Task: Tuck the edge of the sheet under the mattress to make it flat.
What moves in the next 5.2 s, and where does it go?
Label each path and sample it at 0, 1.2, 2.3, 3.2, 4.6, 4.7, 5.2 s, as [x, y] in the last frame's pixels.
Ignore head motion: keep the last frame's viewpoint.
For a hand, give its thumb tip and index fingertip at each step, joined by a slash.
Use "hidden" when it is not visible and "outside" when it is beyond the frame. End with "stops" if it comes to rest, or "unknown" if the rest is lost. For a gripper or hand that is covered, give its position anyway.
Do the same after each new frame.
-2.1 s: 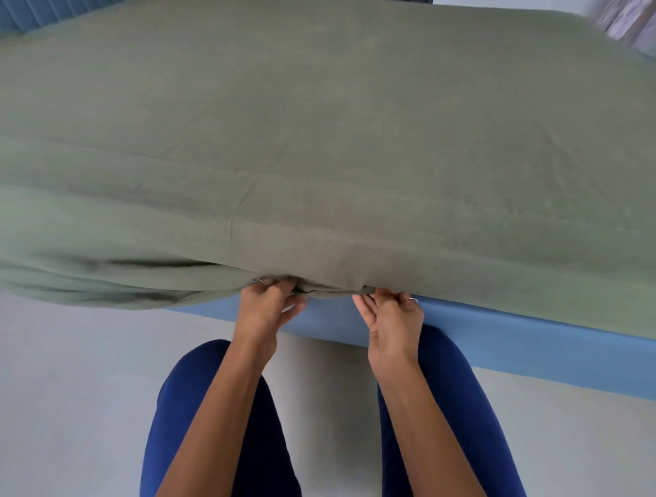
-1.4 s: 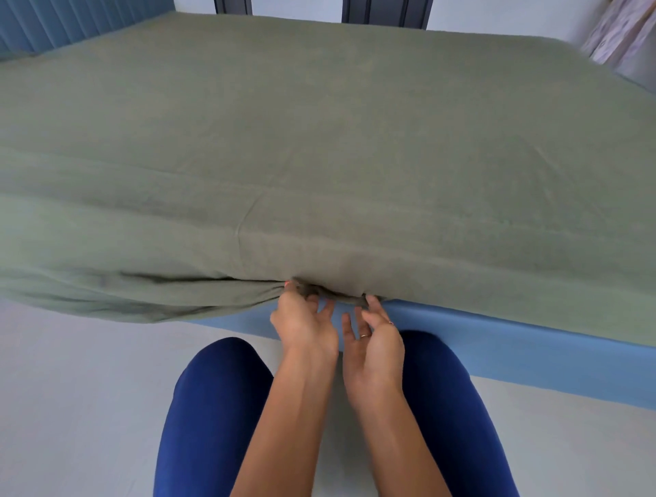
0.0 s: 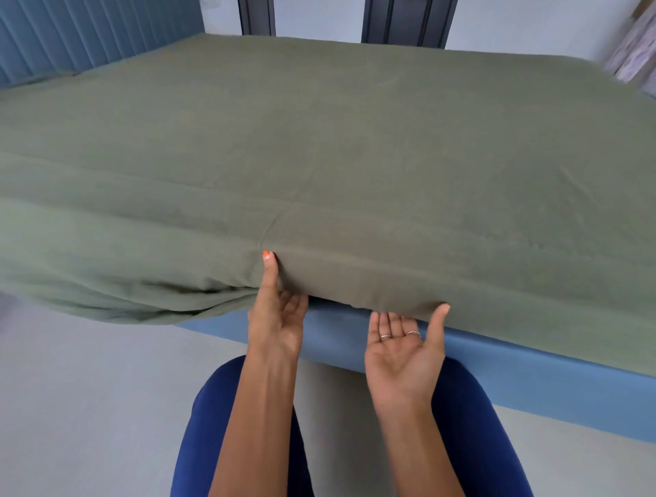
olive green bed sheet: [328, 184] [265, 186] [237, 191] [233, 178] [241, 177] stops
left hand: [275, 251]/[287, 267] [230, 302]/[243, 311] [175, 265]/[221, 276] [194, 251]/[205, 276] [129, 225]/[175, 235] [126, 219]/[177, 235] [134, 226]/[149, 254]
right hand: [441, 300]/[401, 295] [265, 312]/[261, 307] [258, 284]/[250, 275] [227, 313]/[230, 307] [201, 311]/[186, 298] [206, 309]/[189, 303] [178, 248]/[172, 229]

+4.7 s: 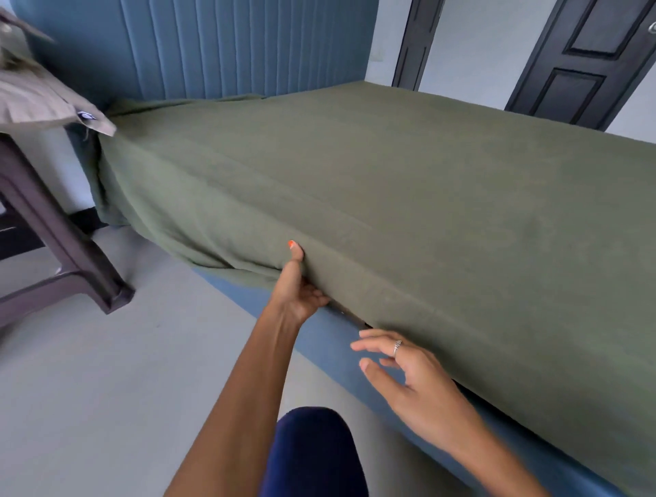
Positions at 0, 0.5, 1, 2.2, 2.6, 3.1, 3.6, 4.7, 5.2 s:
olive green bed sheet: [410, 225] [410, 223] [355, 194] [302, 187] [328, 198] [324, 179] [319, 180] [313, 178] [315, 185]
left hand: [300, 237]/[328, 262] [301, 244]/[295, 270] [295, 247]/[290, 274] [263, 288]/[271, 295] [273, 286]/[274, 293] [271, 282]/[271, 294] [251, 261]/[262, 269] [248, 246]/[248, 240] [235, 212]/[253, 240]
right hand: [361, 358]/[344, 345] [353, 286]/[348, 265] [334, 303]/[332, 243] [335, 233]/[336, 231] [342, 230]/[340, 229] [300, 234]/[301, 231] [264, 278]/[267, 276] [279, 274]/[285, 273] unknown

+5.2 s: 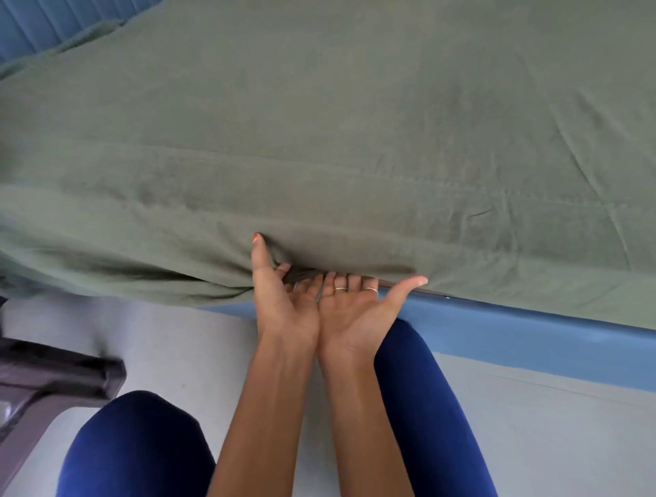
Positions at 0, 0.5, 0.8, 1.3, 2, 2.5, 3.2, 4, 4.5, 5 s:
olive green bed sheet: [359, 154] [337, 146] [317, 144] [309, 141] [283, 133] [266, 146] [236, 150] [232, 135] [225, 138] [210, 137]
left hand: [267, 237]/[295, 257] [273, 255]/[285, 265] [272, 276]/[283, 286] [259, 269]/[258, 267] [246, 249]/[257, 246] [232, 303]/[221, 282] [216, 264]/[219, 271] [172, 254]/[200, 235] [149, 284]/[149, 252] [139, 245]/[144, 251]

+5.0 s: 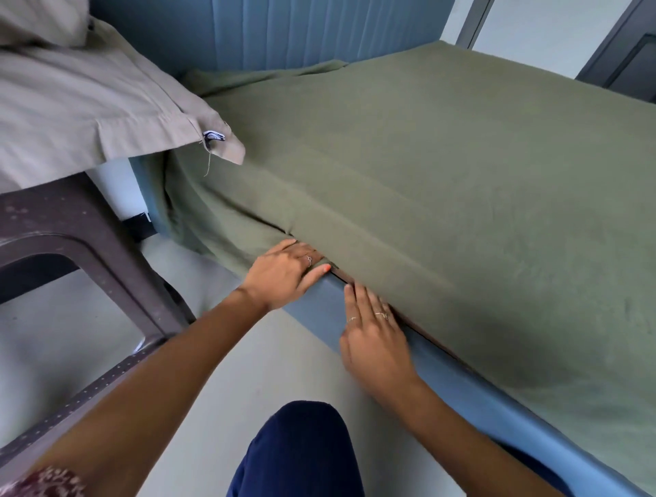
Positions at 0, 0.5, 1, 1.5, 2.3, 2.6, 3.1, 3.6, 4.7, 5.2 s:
olive green bed sheet: [441, 200] [438, 196] [419, 189] [418, 182] [359, 184] [381, 168] [381, 169] [374, 165] [360, 162] [358, 155]
left hand: [327, 262]/[313, 263] [279, 269]/[293, 261] [250, 292]/[257, 272] [271, 284]/[281, 249] [281, 248]/[278, 240] [289, 225]/[280, 237] [263, 216]/[260, 212] [267, 232]/[266, 217] [243, 214]/[247, 217] [226, 159]/[253, 163]
right hand: [353, 327]/[357, 294] [299, 319]/[318, 279] [302, 285]/[308, 249] [303, 281]/[299, 248] [274, 283]/[284, 249] [264, 268]/[289, 234] [255, 250]/[284, 226] [248, 243]/[269, 233] [247, 229]/[265, 228] [248, 229]/[263, 208]

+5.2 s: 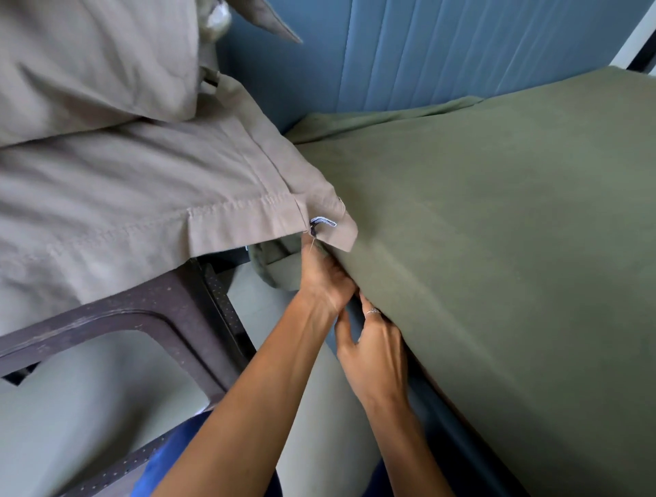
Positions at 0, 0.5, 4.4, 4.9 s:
olive green bed sheet: [507, 241] [514, 242] hidden [356, 112]
left hand: [330, 221]/[358, 225] [331, 227]/[336, 246] unknown

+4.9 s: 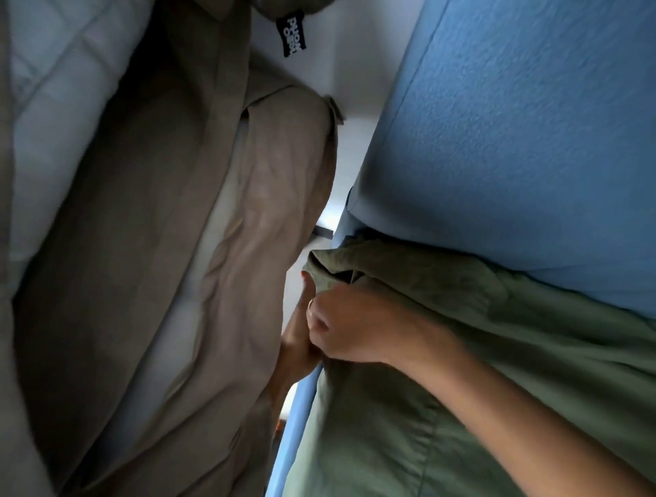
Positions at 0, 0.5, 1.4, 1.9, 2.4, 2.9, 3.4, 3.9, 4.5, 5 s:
olive green bed sheet: [502, 359] [517, 365] [446, 374] [518, 363] outside outside outside outside outside outside
right hand: [311, 312]/[318, 323] [345, 272]/[356, 254] [351, 261]/[364, 249] [353, 268]/[359, 254] [501, 348]/[486, 320] [629, 421]/[615, 395] [606, 321]/[628, 301] [562, 324]/[586, 297] [561, 328]/[563, 313] [532, 282]/[552, 276]

